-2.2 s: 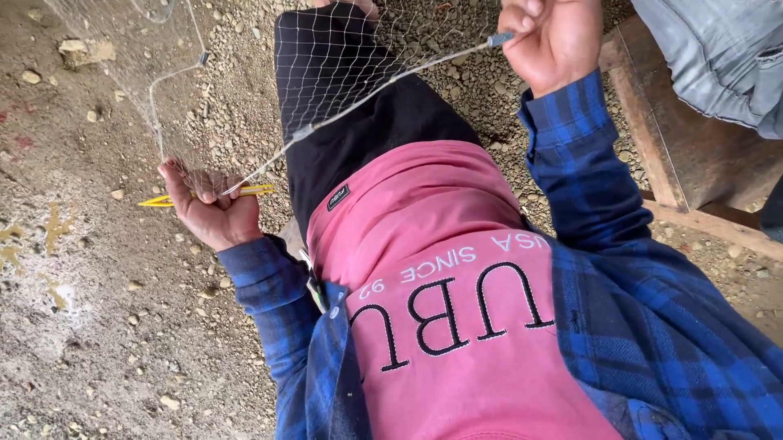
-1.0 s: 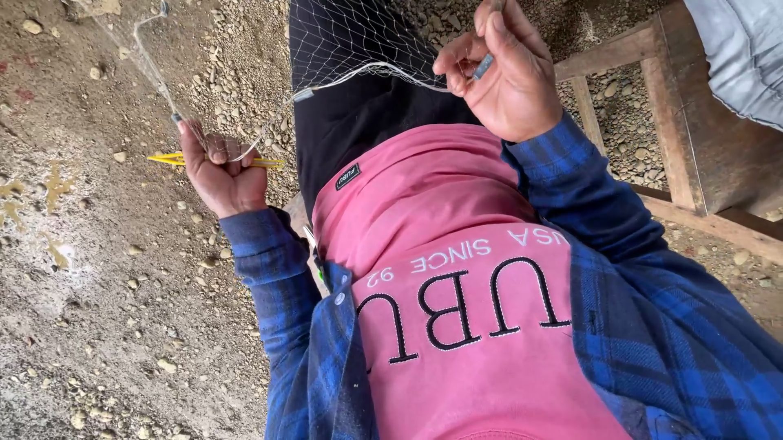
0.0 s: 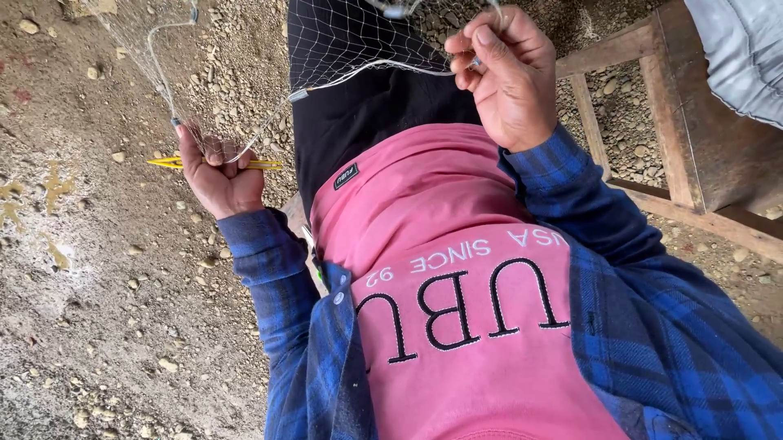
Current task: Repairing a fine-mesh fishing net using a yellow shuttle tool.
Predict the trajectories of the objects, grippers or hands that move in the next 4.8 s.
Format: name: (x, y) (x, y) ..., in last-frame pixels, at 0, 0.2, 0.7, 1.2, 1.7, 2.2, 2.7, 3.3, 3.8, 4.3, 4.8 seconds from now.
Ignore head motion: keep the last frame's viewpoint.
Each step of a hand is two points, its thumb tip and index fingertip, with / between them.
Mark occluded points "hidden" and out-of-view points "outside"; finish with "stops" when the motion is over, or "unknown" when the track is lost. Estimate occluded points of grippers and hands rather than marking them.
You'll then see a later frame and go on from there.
yellow netting shuttle: (213, 164) (216, 164) (220, 156) (203, 148) (226, 128) (303, 109) (437, 56) outside (250, 117) (150, 182) (455, 39)
fine-mesh fishing net with weighted line: (318, 55) (319, 55) (324, 53) (340, 36) outside outside outside outside outside outside outside
left hand: (182, 134)/(187, 134) (182, 135)/(189, 137) (191, 124)/(195, 120) (156, 130)/(166, 120) (202, 102)/(218, 109) (323, 75)/(308, 70) (473, 25)/outside outside (225, 82)/(239, 85) (97, 182)/(99, 163) outside
right hand: (477, 33)/(475, 34) (488, 27)/(483, 30) (489, 33)/(486, 41) outside outside outside outside outside outside outside outside

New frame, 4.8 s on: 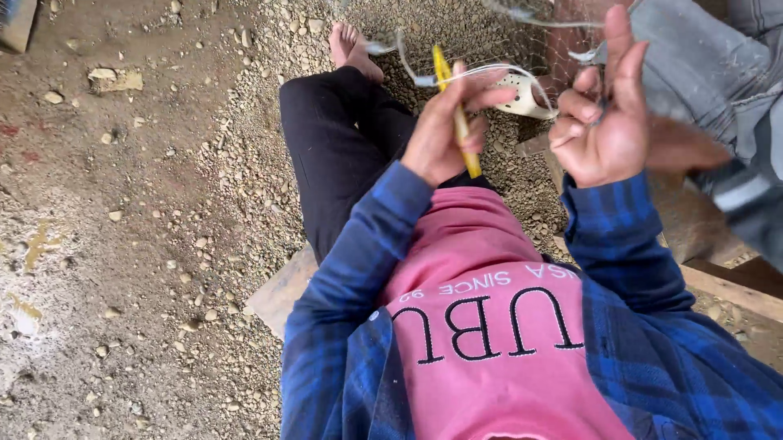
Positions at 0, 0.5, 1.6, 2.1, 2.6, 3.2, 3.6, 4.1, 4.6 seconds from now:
yellow netting shuttle: (458, 112) (414, 110) (371, 145) (369, 154) (400, 169) (396, 65) (432, 91) (394, 83) (390, 57)
fine-mesh fishing net with weighted line: (495, 43) (468, 51) (375, 87) (390, 93) (401, 79) (438, 65) (443, 36) (446, 44) (455, 48)
left hand: (452, 77)/(494, 68) (442, 103)/(452, 76) (382, 121)/(390, 118) (383, 136)/(384, 122) (423, 166)/(434, 166) (414, 54)/(410, 60) (445, 56)/(437, 49) (444, 81)/(438, 87) (442, 58)/(445, 50)
right hand: (645, 56)/(622, 12) (638, 60)/(620, 18) (491, 63)/(478, 64) (492, 73)/(478, 83) (540, 42)/(508, 44) (517, 29)/(529, 23) (498, 39)/(514, 0) (488, 12)/(501, 13) (520, 16)/(525, 11)

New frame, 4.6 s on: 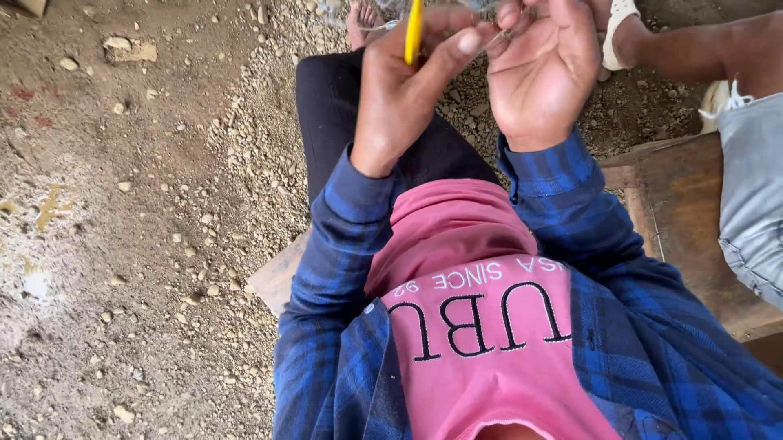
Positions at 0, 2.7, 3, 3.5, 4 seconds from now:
yellow netting shuttle: (414, 32) (366, 134) (447, 112) (319, 70) (256, 96)
fine-mesh fishing net with weighted line: (483, 27) (437, 39) (440, 30) (466, 7) (417, 19)
left hand: (470, 35)/(473, 28) (380, 109)/(391, 102) (472, 87)/(482, 82) (321, 46)/(288, 19) (244, 73)/(217, 60)
right hand: outside outside/(509, 29) (533, 31)/(492, 38) outside outside

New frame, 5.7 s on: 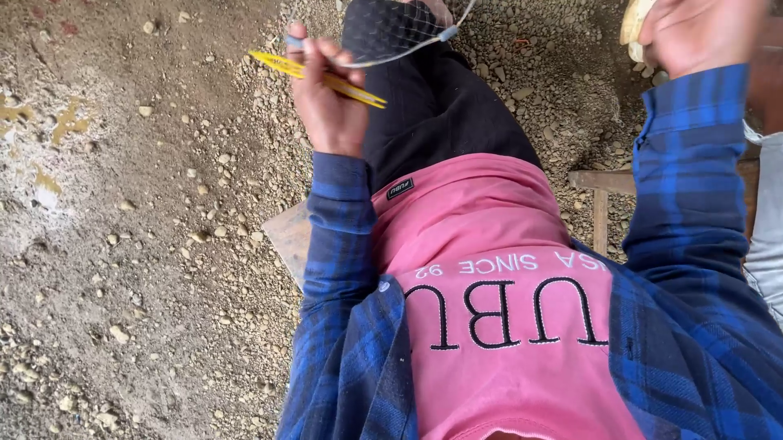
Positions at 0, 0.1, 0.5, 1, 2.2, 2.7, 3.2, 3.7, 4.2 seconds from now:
yellow netting shuttle: (317, 78) (361, 75) (476, 74) (385, 2) (305, 99) (309, 115) (382, 109) (510, 66) (372, 42)
fine-mesh fishing net with weighted line: (398, 31) (411, 23) (515, 11) outside (438, 9) (445, 17) (421, 44) (594, 14) outside
left hand: (313, 43)/(306, 30) (370, 41)/(366, 40) (509, 58)/(503, 9) outside (317, 76)/(306, 77) (329, 94)/(318, 86) (414, 101)/(400, 88) (549, 62)/outside outside
right hand: outside/(691, 6) outside/(573, 34) (632, 5)/outside outside outside unknown

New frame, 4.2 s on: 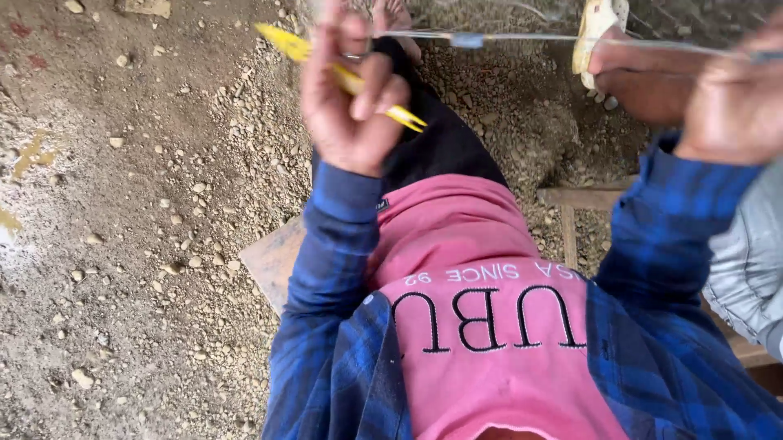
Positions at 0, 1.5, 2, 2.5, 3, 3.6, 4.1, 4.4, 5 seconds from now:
yellow netting shuttle: (341, 77) (284, 149) (298, 153) (334, 148) (431, 74) (285, 65) (270, 102) (281, 106) (306, 109)
fine-mesh fishing net with weighted line: (502, 24) (396, 59) (402, 70) (378, 79) (521, 36) (446, 5) (408, 30) (403, 30) (390, 24)
left hand: (323, 37)/(347, 21) (289, 122)/(280, 126) (304, 133)/(288, 111) (357, 126)/(342, 126) (453, 52)/(445, 27) (277, 37)/(276, 30) (245, 63)/(251, 58) (253, 69)/(262, 72) (286, 71)/(285, 66)

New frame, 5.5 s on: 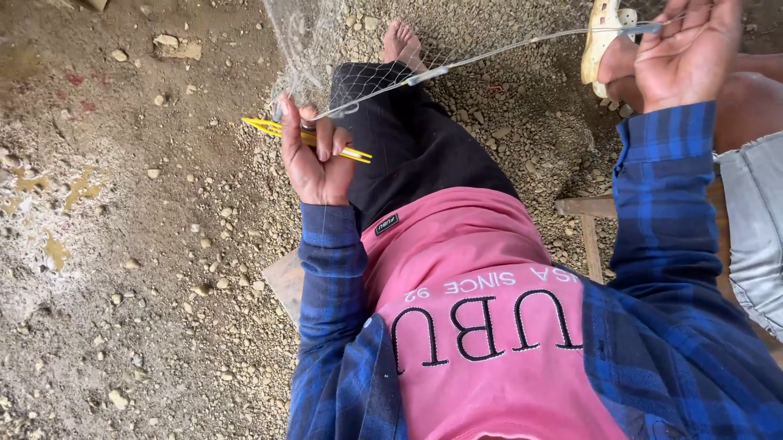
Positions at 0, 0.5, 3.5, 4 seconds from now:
yellow netting shuttle: (306, 139) (429, 109) (171, 212) (182, 206)
fine-mesh fishing net with weighted line: (410, 51) (434, 53) (350, 82) (354, 84)
left hand: (289, 109)/(284, 103) (454, 72)/(464, 86) (131, 200)/(142, 188) (144, 194)/(158, 178)
right hand: outside (490, 29)/(474, 30) (587, 65)/(618, 3) (585, 95)/(589, 103)

